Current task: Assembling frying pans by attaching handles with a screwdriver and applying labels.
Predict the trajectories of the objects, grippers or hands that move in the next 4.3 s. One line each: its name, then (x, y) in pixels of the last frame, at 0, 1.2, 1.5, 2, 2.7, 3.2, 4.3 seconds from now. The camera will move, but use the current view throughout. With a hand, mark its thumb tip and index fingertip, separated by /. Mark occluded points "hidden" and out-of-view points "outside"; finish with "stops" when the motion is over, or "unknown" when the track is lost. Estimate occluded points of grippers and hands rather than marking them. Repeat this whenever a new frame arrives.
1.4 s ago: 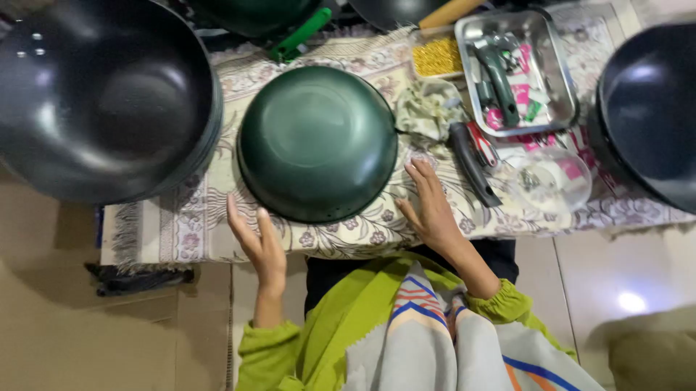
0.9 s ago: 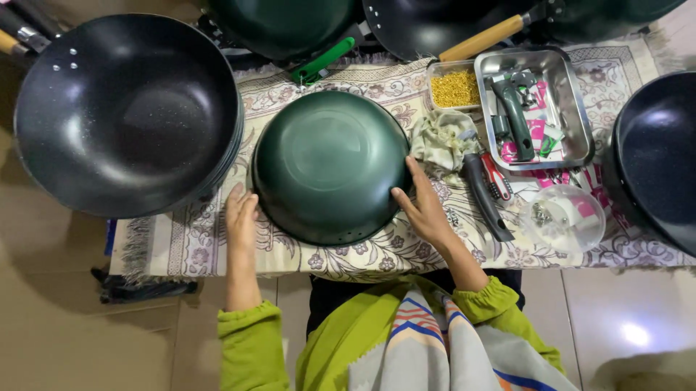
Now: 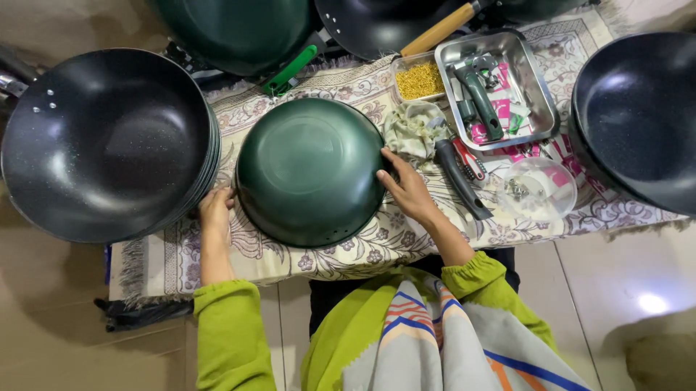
green frying pan body: (310, 173) (314, 177) (320, 188) (321, 218) (320, 194) (321, 178) (335, 144)
dark grey pan handle with metal bracket: (460, 179) (460, 179) (460, 179) (460, 179) (460, 179) (460, 179) (459, 241)
left hand: (227, 185)/(227, 180) (237, 190)/(234, 178) (245, 206)/(241, 195) (314, 300)/(308, 288) (288, 266)/(295, 249) (336, 233)/(332, 211) (357, 197)/(358, 181)
right hand: (380, 173)/(382, 149) (389, 170)/(385, 148) (392, 167)/(386, 148) (387, 175)/(377, 162) (392, 236)/(388, 217) (439, 205)/(446, 185) (470, 277)/(467, 239)

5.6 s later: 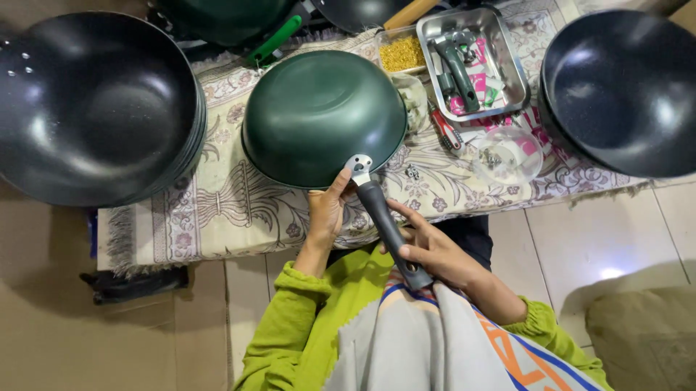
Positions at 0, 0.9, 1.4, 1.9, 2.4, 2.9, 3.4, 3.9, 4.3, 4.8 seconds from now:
green frying pan body: (324, 119) (321, 107) (330, 104) (336, 107) (335, 108) (336, 106) (332, 101) stops
dark grey pan handle with metal bracket: (387, 228) (377, 217) (376, 219) (375, 226) (377, 226) (379, 223) (370, 212) (388, 201) (381, 213) (374, 211)
left hand: (350, 169)/(335, 154) (343, 154)/(324, 140) (352, 156)/(333, 136) (352, 157)/(338, 139) (357, 161)/(343, 145) (356, 161)/(343, 149) (350, 152)/(334, 139) (323, 160)/(350, 169) (346, 161)/(346, 155) (351, 150)/(333, 136)
right hand: (400, 251)/(390, 203) (384, 184)/(373, 164) (371, 177)/(370, 148) (370, 162)/(369, 165) (369, 160)/(373, 167) (371, 161)/(373, 170) (367, 201)/(355, 186) (387, 190)/(372, 177) (379, 196)/(364, 187) (375, 198)/(361, 193)

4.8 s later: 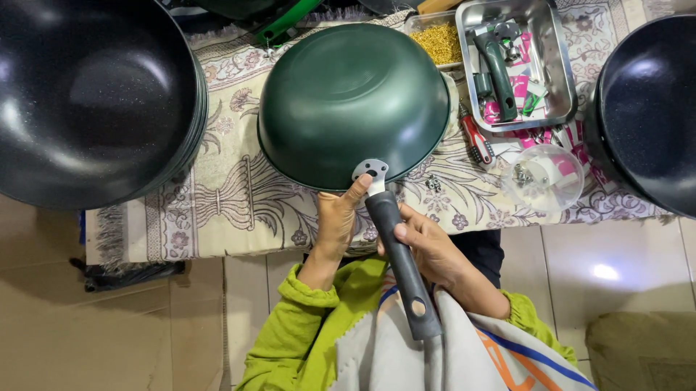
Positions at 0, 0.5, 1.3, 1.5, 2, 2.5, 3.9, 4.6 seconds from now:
dark grey pan handle with metal bracket: (398, 255) (400, 254) (390, 259) (384, 263) (383, 263) (387, 262) (393, 260) (394, 260)
left hand: (373, 170)/(352, 149) (376, 170)/(352, 147) (370, 172)/(352, 156) (369, 181)/(352, 164) (368, 175)/(350, 159) (366, 175)/(351, 162) (370, 172)/(355, 159) (373, 171)/(356, 155)
right hand: (396, 228)/(379, 215) (400, 226)/(382, 215) (408, 226)/(395, 206) (442, 200)/(445, 187) (433, 182)/(430, 175) (430, 173)/(434, 172) (368, 180)/(380, 163) (369, 175)/(380, 156)

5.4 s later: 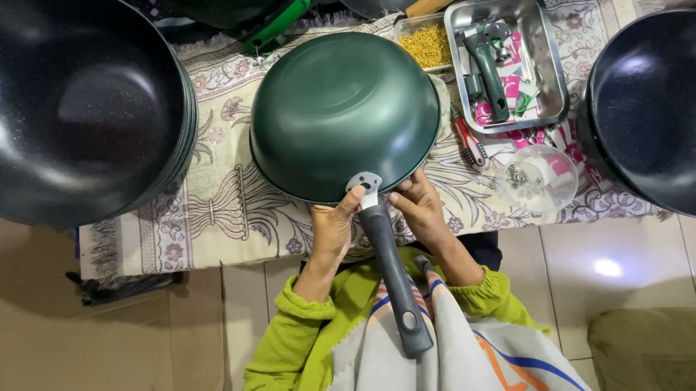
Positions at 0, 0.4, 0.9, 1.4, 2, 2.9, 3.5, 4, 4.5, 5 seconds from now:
right hand: (389, 198)/(403, 152) (390, 204)/(406, 153) (397, 206)/(411, 155) (428, 187)/(428, 158) (430, 189)/(433, 181) (400, 188)/(402, 190) (389, 188)/(387, 194) (383, 187)/(384, 186) stops

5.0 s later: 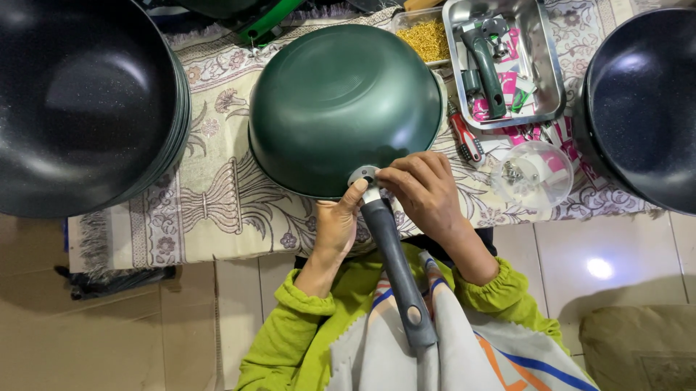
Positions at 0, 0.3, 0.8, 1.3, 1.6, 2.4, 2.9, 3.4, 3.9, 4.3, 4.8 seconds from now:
green frying pan body: (345, 112) (345, 112) (342, 112) (343, 112) (341, 112) (340, 113) (340, 113) (340, 110) (341, 111) (341, 111) (333, 94)
dark grey pan handle with metal bracket: (394, 262) (392, 264) (389, 266) (386, 266) (387, 266) (385, 267) (386, 266) (380, 265) (381, 265) (380, 266) (343, 256)
left hand: (370, 173)/(355, 157) (369, 172)/(356, 158) (365, 172)/(351, 157) (364, 170)/(352, 159) (363, 175)/(351, 163) (361, 174)/(346, 156) (365, 172)/(353, 160) (355, 177)/(343, 158) (367, 177)/(353, 155) (359, 178)/(345, 156) (318, 166)/(327, 169)
right hand: (379, 179)/(378, 174) (376, 179)/(380, 171) (381, 187)/(376, 176) (385, 184)/(387, 173) (385, 184)/(385, 175) (378, 178)/(376, 174) (377, 177)/(373, 176) (398, 181)/(386, 179) (392, 174)/(382, 185) (392, 176)/(382, 183) (383, 222)/(382, 212)

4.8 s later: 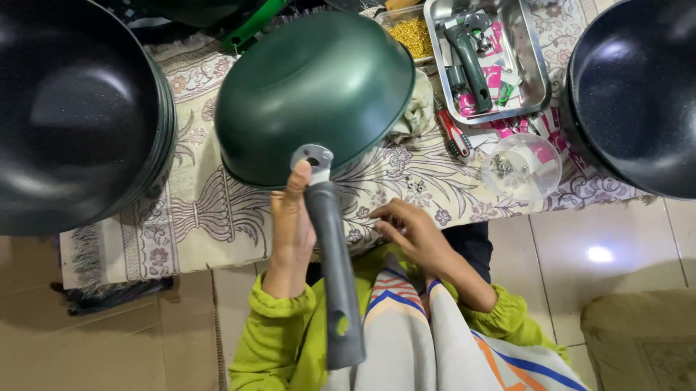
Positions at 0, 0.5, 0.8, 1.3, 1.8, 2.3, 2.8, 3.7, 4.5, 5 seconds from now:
green frying pan body: (314, 99) (314, 100) (317, 101) (327, 112) (332, 112) (333, 112) (327, 113) (324, 115) stops
dark grey pan handle with metal bracket: (333, 261) (332, 262) (340, 265) (356, 277) (372, 274) (393, 270) (391, 272) (390, 273) (383, 279) (361, 282)
left hand: (303, 171)/(313, 175) (308, 175)/(313, 168) (313, 179)/(311, 162) (319, 193)/(316, 174) (325, 179)/(322, 159) (341, 177)/(336, 159) (339, 180)/(330, 161) (336, 181)/(324, 164) (337, 198)/(328, 181) (321, 188)/(315, 173)
right hand: (373, 224)/(371, 215) (431, 188)/(430, 178) (419, 187)/(423, 178) (425, 174)/(428, 169) (422, 164)/(423, 161) (376, 178)/(377, 168) (365, 186)/(365, 163) (368, 195)/(364, 178) (360, 206)/(351, 196) (412, 179)/(410, 169)

